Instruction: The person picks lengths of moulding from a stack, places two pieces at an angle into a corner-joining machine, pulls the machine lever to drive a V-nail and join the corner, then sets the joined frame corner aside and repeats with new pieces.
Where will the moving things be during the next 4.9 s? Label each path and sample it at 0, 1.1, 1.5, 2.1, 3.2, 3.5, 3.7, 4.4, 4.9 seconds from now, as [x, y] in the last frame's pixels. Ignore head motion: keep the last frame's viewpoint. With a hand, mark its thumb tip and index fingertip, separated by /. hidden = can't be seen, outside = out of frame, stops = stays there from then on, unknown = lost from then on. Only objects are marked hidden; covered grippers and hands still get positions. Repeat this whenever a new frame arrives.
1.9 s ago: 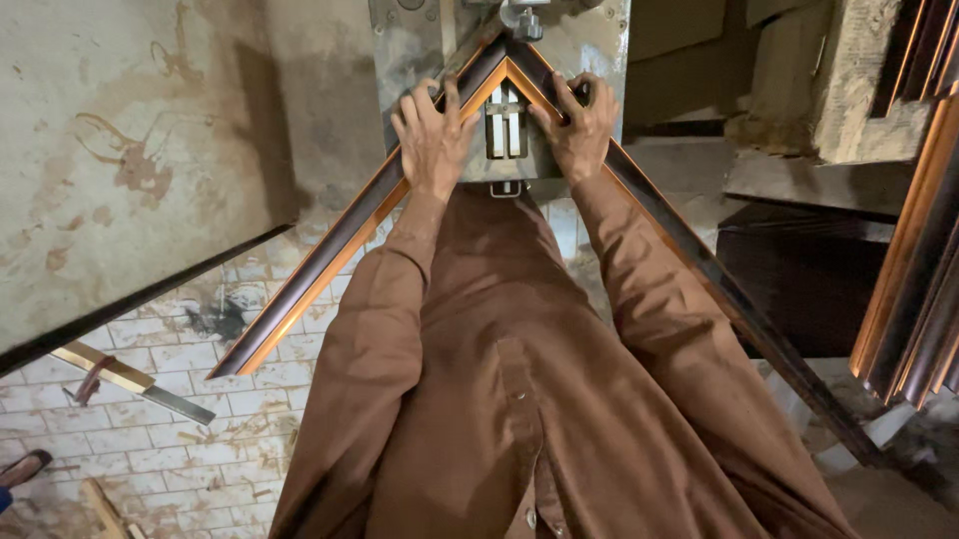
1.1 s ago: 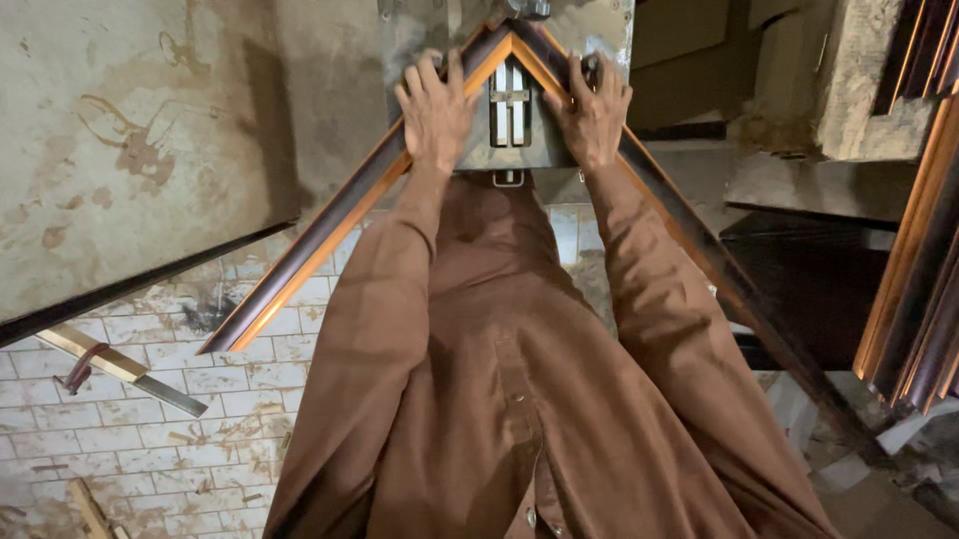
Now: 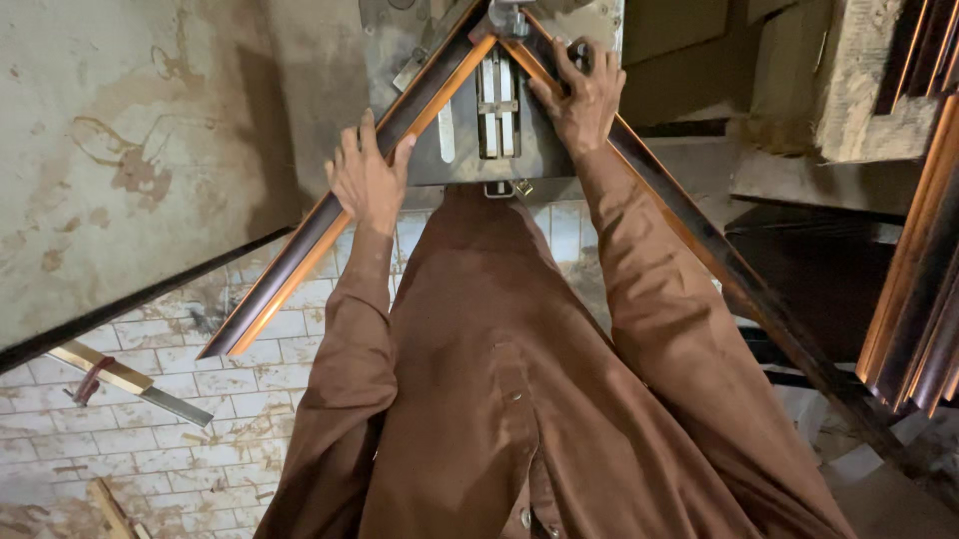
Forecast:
short brown and orange moulding: [348, 195] [347, 191] [346, 194] [373, 215] [650, 379] [914, 530] [881, 473] hidden hidden
long brown and orange moulding: [695, 232] [710, 247] [714, 250] [706, 295] outside outside outside outside outside
left hand: [417, 128]/[364, 98] [417, 134]/[365, 105] [400, 180]/[343, 114] [357, 278]/[326, 216] [668, 406]/[707, 410] [669, 349]/[700, 332] [656, 307]/[679, 285] [677, 355]/[683, 325] [676, 357]/[682, 327]
right hand: [524, 75]/[551, 23] [526, 83]/[554, 32] [591, 166]/[630, 102] [736, 321]/[753, 320] outside outside outside outside [923, 463]/[958, 470]

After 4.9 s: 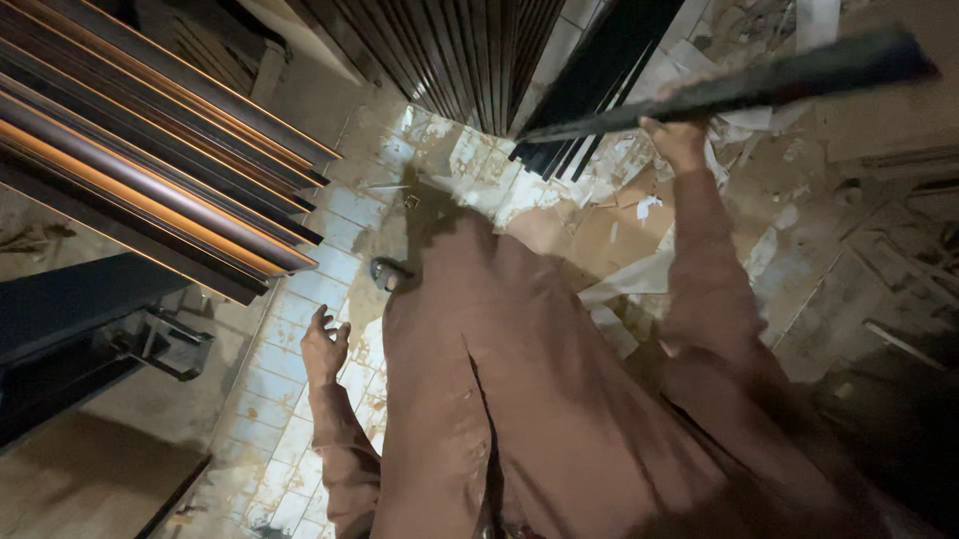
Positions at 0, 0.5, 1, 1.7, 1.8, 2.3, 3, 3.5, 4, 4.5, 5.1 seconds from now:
long brown and orange moulding: [719, 96] [705, 76] [586, 42] [526, 34] [525, 45] hidden hidden hidden hidden hidden hidden
bundle of black strips: [602, 72] [602, 72] [602, 72] [602, 72] [602, 72] [602, 72] [569, 129] [622, 150] [680, 38] stops
left hand: [347, 322]/[323, 301] [348, 306]/[323, 283] [359, 323]/[334, 306] [365, 322]/[338, 305] [367, 318]/[342, 299] [417, 260]/[405, 243] [572, 122]/[540, 106] [622, 168]/[604, 132] [553, 190]/[548, 174] [533, 232]/[524, 186] [153, 330]/[140, 288]
right hand: [633, 116]/[652, 87] [616, 98]/[655, 57] [554, 43]/outside [509, 10]/outside [507, 18]/outside [530, 197]/[545, 174] [512, 211]/[514, 213] [500, 219]/[501, 223] [520, 219]/[514, 221] [563, 182]/[501, 177] [319, 251]/[298, 205]

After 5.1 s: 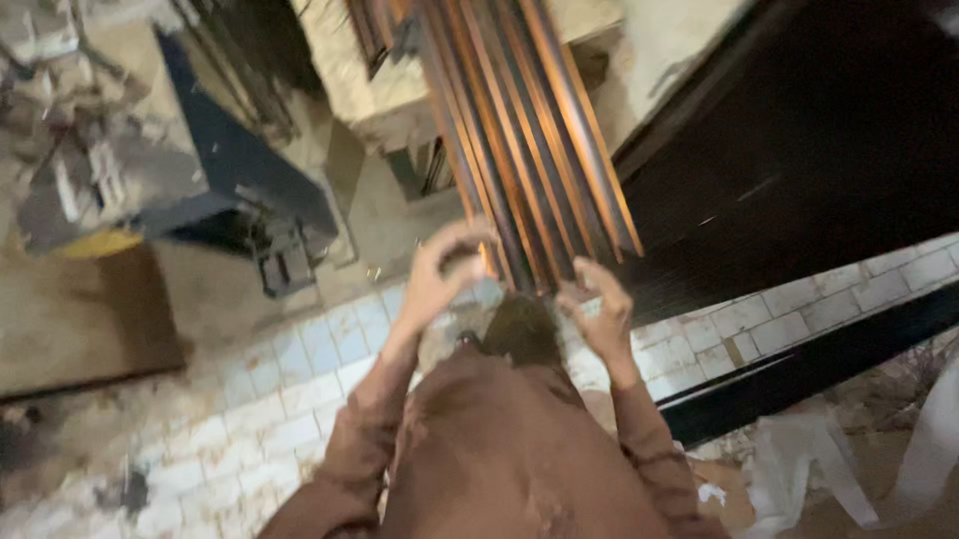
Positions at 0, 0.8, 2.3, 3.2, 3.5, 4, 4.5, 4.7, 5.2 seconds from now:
short brown and orange moulding: hidden outside [304, 15] [157, 121] [41, 217] [160, 261] [103, 218] [77, 229] [77, 325]
long brown and orange moulding: hidden [465, 109] [470, 122] [536, 174] [516, 185] [452, 198] [279, 271] [250, 258] [332, 247]
left hand: [484, 264]/[488, 235] [388, 33]/[362, 40] [339, 143]/[319, 133] [313, 273]/[270, 253] [257, 320]/[208, 319] [202, 379]/[161, 371] [122, 336]/[84, 307] [81, 329]/[32, 292] [96, 323]/[59, 299]
right hand: [557, 300]/[578, 265] [482, 230]/[496, 190] [525, 293]/[547, 268] [484, 258]/[514, 239] [461, 268]/[496, 231] [426, 287]/[470, 239] [320, 311]/[305, 265] [267, 299]/[267, 244] [291, 236]/[283, 194]

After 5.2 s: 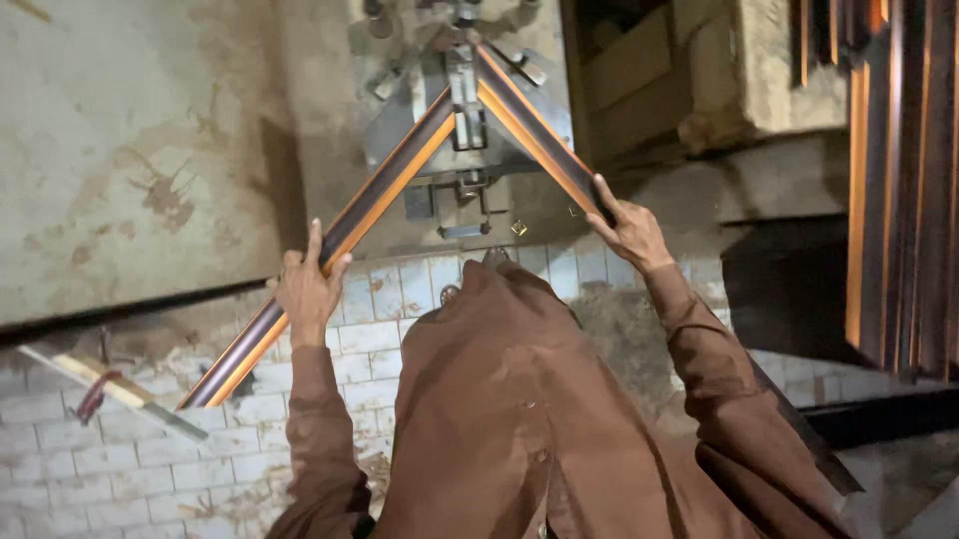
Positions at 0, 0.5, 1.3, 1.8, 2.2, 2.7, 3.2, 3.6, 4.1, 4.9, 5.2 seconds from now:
short brown and orange moulding: [330, 252] [332, 195] [323, 195] [326, 192] [326, 204] [328, 218] [330, 215] [331, 214] [329, 212] [326, 190] [321, 186]
long brown and orange moulding: [644, 247] [667, 240] [662, 206] [654, 201] [643, 214] [645, 220] [648, 219] [654, 222] [651, 216] [651, 199] [655, 200]
left hand: [350, 254]/[314, 217] [360, 191]/[324, 152] [410, 124]/[392, 70] [437, 77]/[407, 34] unknown
right hand: [586, 217]/[598, 169] [588, 197]/[593, 149] [529, 123]/[530, 85] [477, 78]/[492, 25] [480, 95]/[494, 56] [480, 100]/[489, 57] [485, 110]/[492, 66] [482, 109]/[492, 65] [485, 113]/[493, 69] [474, 70]/[484, 25] [476, 78]/[486, 31]

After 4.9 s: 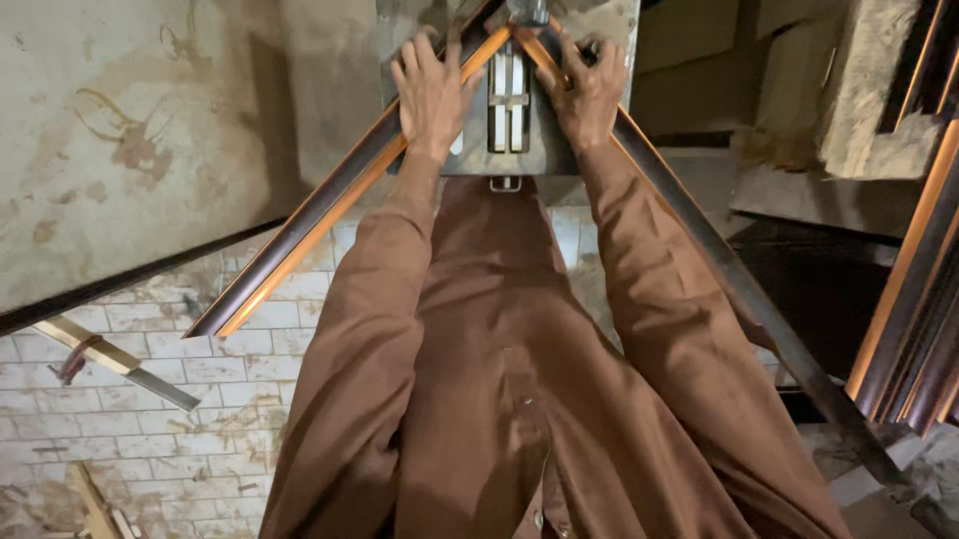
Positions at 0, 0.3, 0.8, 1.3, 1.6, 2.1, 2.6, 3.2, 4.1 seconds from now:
short brown and orange moulding: [348, 183] [344, 182] [347, 187] [350, 181] [348, 186] [346, 182] [345, 205] [519, 322] [711, 384]
long brown and orange moulding: [704, 247] [707, 248] [707, 248] [707, 250] [706, 250] [715, 261] [708, 271] [777, 488] [925, 538]
left hand: [486, 60]/[456, 1] [439, 103]/[375, 53] [437, 119]/[369, 70] [438, 115]/[368, 63] [437, 115]/[368, 63] [426, 144]/[365, 76] [339, 249]/[320, 184] [601, 364]/[635, 360] [706, 385]/[743, 380]
right hand: [532, 57]/[556, 7] [532, 65]/[556, 14] [527, 68]/[554, 16] [528, 65]/[552, 14] [528, 64]/[554, 14] [560, 119]/[589, 56] [717, 293]/[731, 269] [695, 413]/[701, 406] outside

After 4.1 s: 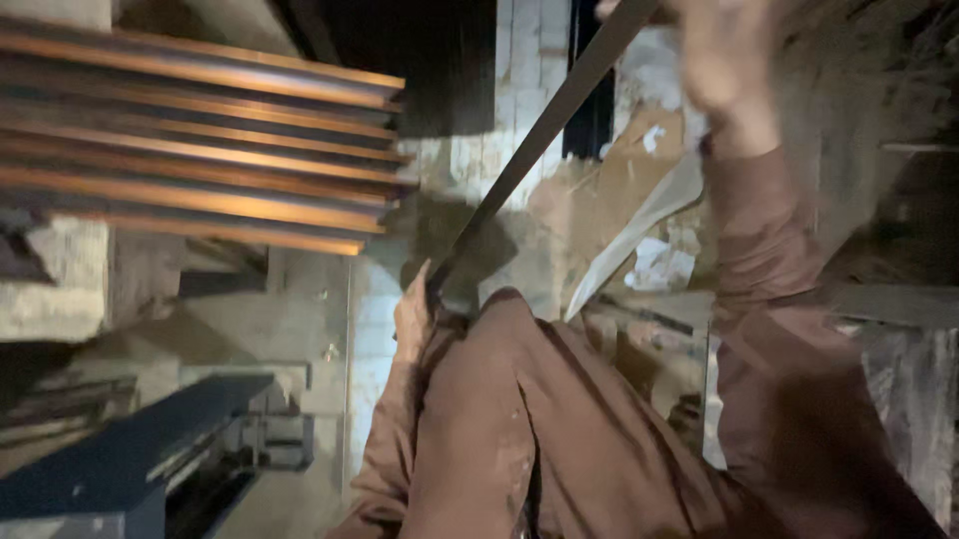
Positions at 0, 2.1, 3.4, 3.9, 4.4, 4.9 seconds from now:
long brown and orange moulding: [562, 112] outside hidden hidden hidden hidden
short brown and orange moulding: hidden hidden hidden outside [11, 331] outside
long brown and orange moulding: hidden hidden [203, 158] [196, 152] [207, 151] [313, 85]
left hand: [436, 292]/[426, 260] [451, 277]/[421, 274] unknown
right hand: [655, 1]/outside outside [330, 199]/[304, 161] [282, 184]/[256, 158] [341, 172]/[326, 144] [464, 221]/[452, 184]

